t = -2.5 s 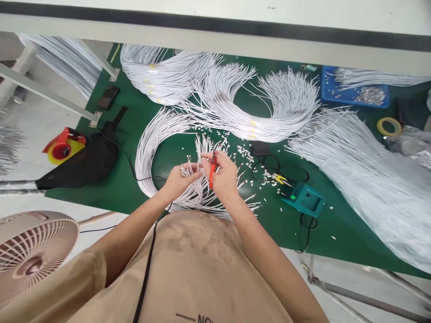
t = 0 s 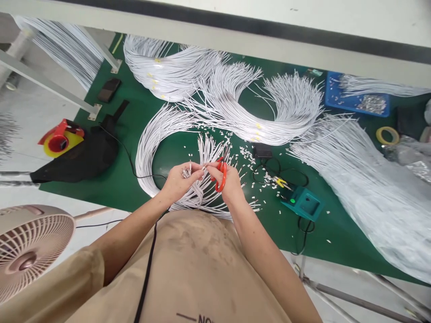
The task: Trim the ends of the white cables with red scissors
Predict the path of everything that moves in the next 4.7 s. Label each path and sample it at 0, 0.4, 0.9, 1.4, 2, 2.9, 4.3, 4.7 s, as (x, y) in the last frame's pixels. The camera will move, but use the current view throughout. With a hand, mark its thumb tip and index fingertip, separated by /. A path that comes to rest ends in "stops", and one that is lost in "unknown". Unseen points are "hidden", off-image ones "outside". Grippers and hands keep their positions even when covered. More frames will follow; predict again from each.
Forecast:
red scissors: (222, 172) (222, 172) (224, 169) (213, 164) (216, 169) (212, 174) (230, 167) (222, 172)
left hand: (204, 172)/(204, 172) (206, 172)/(203, 172) (207, 172)/(210, 163) (206, 172)/(205, 166) (204, 167)/(203, 162) (204, 166)/(206, 171) (210, 171)/(209, 161) (209, 168)/(209, 157)
right hand: (209, 166)/(205, 165) (208, 165)/(207, 165) (215, 161)/(213, 164) (204, 160)/(203, 161) (211, 166)/(211, 168) (213, 174)/(214, 177) (220, 159)/(217, 161) (216, 167)/(213, 170)

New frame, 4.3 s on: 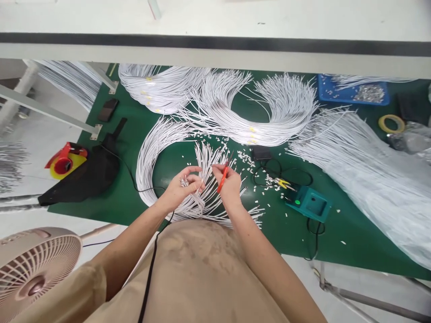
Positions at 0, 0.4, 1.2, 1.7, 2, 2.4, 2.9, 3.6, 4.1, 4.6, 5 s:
red scissors: (224, 175) (217, 181) (220, 176) (204, 178) (215, 177) (211, 181) (210, 183) (210, 184) (215, 178) stops
right hand: (213, 168)/(211, 170) (210, 176)/(208, 179) (215, 174)/(218, 179) (199, 177)/(198, 177) (201, 173)/(199, 174) (210, 182)/(211, 182) (211, 184)/(214, 185) (209, 183)/(212, 185) (204, 173)/(202, 173) (204, 174)/(203, 175) (202, 175)/(202, 178)

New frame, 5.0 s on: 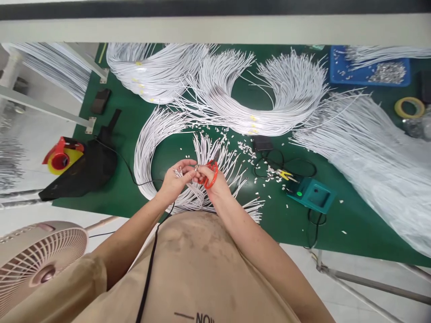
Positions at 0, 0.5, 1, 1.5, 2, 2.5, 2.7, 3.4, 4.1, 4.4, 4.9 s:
red scissors: (211, 171) (215, 180) (208, 185) (209, 185) (219, 179) (222, 181) (214, 182) (211, 180) (231, 173) (217, 173) (214, 174)
bunch of white cables: (188, 183) (191, 186) (190, 190) (191, 192) (192, 191) (191, 191) (190, 189) (189, 188) (194, 186) (196, 184) (194, 182)
left hand: (197, 171)/(196, 163) (201, 176)/(201, 176) (201, 177)/(201, 176) (203, 179)/(203, 179) (202, 178)/(202, 178) (203, 180)/(203, 170) (200, 176)/(202, 165) (200, 176)/(201, 167) (205, 178)/(202, 162) (206, 178)/(200, 158) (205, 173)/(200, 172)
right hand: (199, 169)/(199, 172) (207, 175)/(204, 175) (206, 184)/(208, 185) (209, 184)/(210, 184) (208, 176)/(206, 175) (213, 174)/(211, 178) (207, 176)/(204, 178) (214, 178)/(215, 179) (225, 163)/(223, 161) (212, 165)/(206, 164) (206, 165)/(204, 168)

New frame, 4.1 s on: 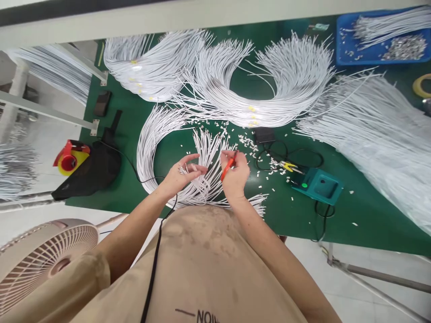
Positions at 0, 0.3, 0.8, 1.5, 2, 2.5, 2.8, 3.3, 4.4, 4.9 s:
red scissors: (228, 165) (215, 166) (212, 168) (211, 172) (209, 173) (209, 174) (210, 175) (211, 174) (227, 161) (199, 170)
left hand: (202, 172)/(200, 156) (204, 172)/(198, 152) (202, 167)/(198, 166) (203, 168)/(200, 165) (203, 168)/(198, 168) (200, 167)/(200, 168) (201, 168)/(198, 168) (198, 167)/(201, 168) (204, 167)/(203, 159) (202, 173)/(198, 155)
right hand: (222, 155)/(220, 154) (208, 158)/(203, 157) (203, 159)/(202, 162) (208, 171)/(211, 174) (209, 172)/(211, 173) (208, 173)/(210, 177) (210, 174)/(212, 178) (209, 173)/(211, 175) (219, 154)/(215, 155) (196, 169)/(195, 170)

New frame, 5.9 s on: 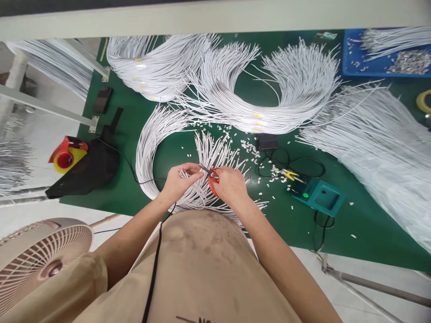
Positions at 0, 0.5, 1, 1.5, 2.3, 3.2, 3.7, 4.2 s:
red scissors: (212, 176) (211, 178) (219, 173) (225, 171) (201, 173) (219, 169) (210, 172) (209, 175)
left hand: (203, 174)/(201, 169) (200, 173)/(201, 172) (203, 174)/(201, 171) (205, 174)/(204, 160) (204, 182)/(202, 158) (204, 174)/(203, 170) stops
right hand: (211, 176)/(214, 179) (210, 177)/(213, 180) (205, 168)/(205, 167) (215, 162)/(214, 164) (196, 170)/(195, 172) (206, 162)/(205, 164) (208, 172)/(209, 173) (209, 174)/(210, 174)

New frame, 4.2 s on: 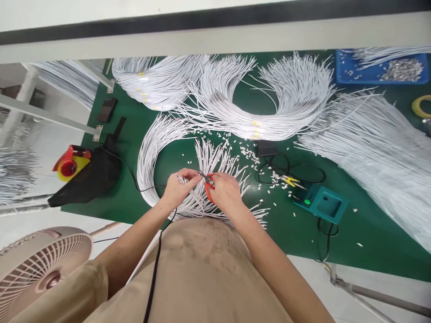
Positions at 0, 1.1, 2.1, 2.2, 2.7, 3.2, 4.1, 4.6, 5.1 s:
red scissors: (209, 182) (218, 179) (222, 184) (216, 188) (204, 198) (220, 198) (202, 206) (209, 210) (221, 210)
bunch of white cables: (189, 188) (194, 190) (198, 194) (197, 197) (181, 214) (171, 208) (185, 202) (192, 204) (191, 211)
left hand: (201, 177)/(200, 177) (204, 177)/(202, 178) (208, 186)/(207, 171) (208, 190)/(205, 172) (191, 203)/(190, 193) (178, 202)/(175, 192) (184, 199)/(192, 185) (196, 209)/(197, 197) (200, 197)/(202, 193)
right hand: (209, 182)/(210, 181) (207, 173)/(204, 172) (213, 177)/(209, 176) (208, 183)/(203, 180) (205, 197)/(201, 192) (213, 195)/(212, 193) (194, 200)/(197, 197) (200, 206)/(202, 204) (209, 201)/(208, 198)

